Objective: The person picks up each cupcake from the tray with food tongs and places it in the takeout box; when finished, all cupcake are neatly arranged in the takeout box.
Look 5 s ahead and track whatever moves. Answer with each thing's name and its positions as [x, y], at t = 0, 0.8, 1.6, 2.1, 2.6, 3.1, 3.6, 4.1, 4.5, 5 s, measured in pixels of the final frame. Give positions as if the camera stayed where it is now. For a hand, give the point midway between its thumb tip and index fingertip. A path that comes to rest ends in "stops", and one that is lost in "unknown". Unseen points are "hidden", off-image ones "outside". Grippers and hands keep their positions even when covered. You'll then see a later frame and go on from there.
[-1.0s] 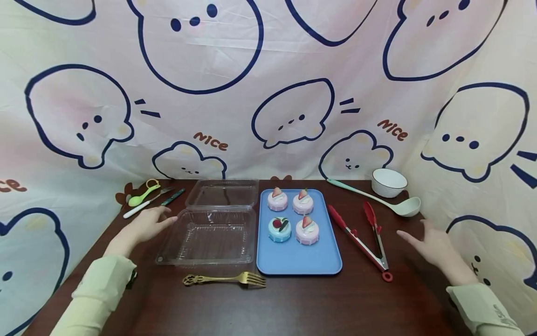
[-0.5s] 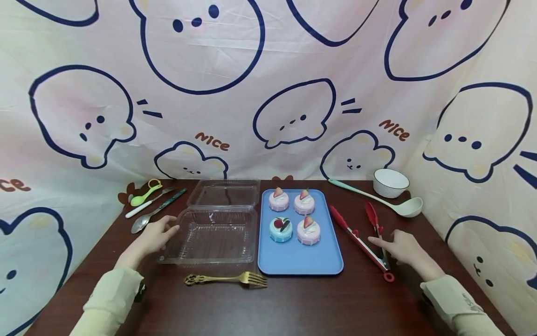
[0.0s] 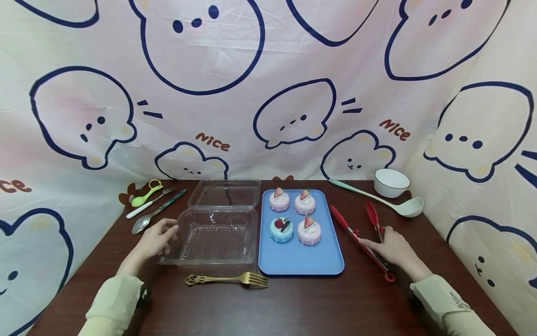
red food tongs: [368, 240] [369, 239] [368, 237] [368, 234] [368, 233] [370, 227] [352, 242] [343, 247] [343, 246] [344, 241]
right hand: [368, 237] [366, 241] [366, 239] [371, 236] [369, 234] [371, 230] [355, 248] [343, 253] [343, 252] [344, 249]

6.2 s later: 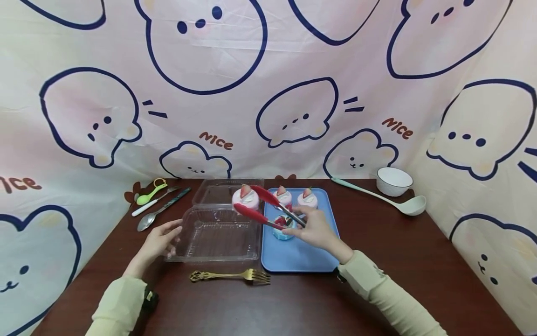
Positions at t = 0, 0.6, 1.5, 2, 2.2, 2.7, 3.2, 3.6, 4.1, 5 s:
red food tongs: [275, 215] [235, 226] [228, 228] [228, 230] [227, 229] [226, 226] [249, 215] [301, 221] [316, 239] [315, 240]
pink strawberry cupcake: [246, 201] [203, 221] [201, 228] stops
right hand: [280, 222] [237, 229] [228, 233] [228, 233] [227, 233] [228, 228] [251, 219] [302, 226] [316, 243] [315, 245]

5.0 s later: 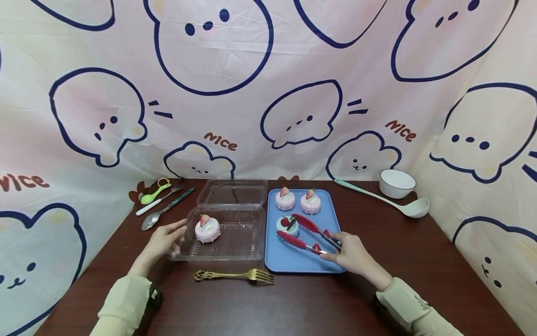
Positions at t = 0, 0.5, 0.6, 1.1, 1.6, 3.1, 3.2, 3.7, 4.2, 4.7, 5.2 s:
red food tongs: [319, 241] [319, 240] [320, 239] [316, 225] [280, 230] [249, 241] stops
blue cherry cupcake: [287, 229] [287, 227] [287, 225] [282, 207] [243, 217] [214, 241] [214, 241] [214, 244] stops
right hand: [318, 246] [318, 245] [319, 244] [315, 231] [282, 235] [251, 242] [250, 241] [246, 244] [245, 243] [248, 239] [249, 241]

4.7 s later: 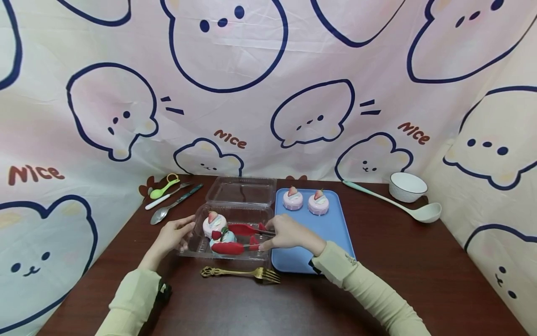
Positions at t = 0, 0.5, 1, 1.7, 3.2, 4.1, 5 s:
red food tongs: [253, 240] [254, 239] [256, 240] [261, 233] [344, 215] [344, 216] [331, 202]
pink strawberry cupcake: [318, 203] [318, 203] [318, 203] [318, 203] [318, 203] [319, 203] [298, 186]
right hand: [256, 238] [257, 240] [258, 242] [262, 234] [343, 222] [343, 222] [330, 208]

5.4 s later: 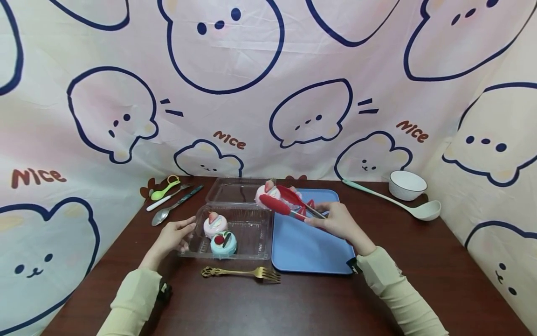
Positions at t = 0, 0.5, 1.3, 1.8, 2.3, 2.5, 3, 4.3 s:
red food tongs: [302, 210] [279, 226] [267, 228] [263, 227] [264, 226] [264, 226] [267, 222] [314, 208]
pink strawberry cupcake: [268, 196] [245, 216] [238, 222] stops
right hand: [302, 215] [279, 230] [271, 235] [269, 233] [270, 232] [269, 233] [267, 228] [312, 212]

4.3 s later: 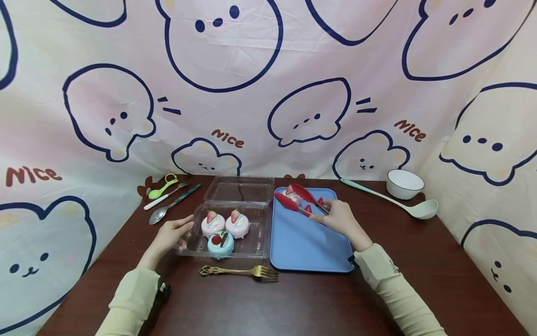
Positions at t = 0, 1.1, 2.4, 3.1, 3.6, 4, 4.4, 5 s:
red food tongs: [312, 207] [314, 209] [310, 213] [294, 236] [287, 241] [286, 241] [285, 241] [282, 241]
pink strawberry cupcake: [291, 198] [291, 197] [276, 195] [256, 225] [249, 237] stops
right hand: [310, 210] [311, 216] [310, 218] [297, 239] [289, 244] [289, 243] [287, 242] [284, 243]

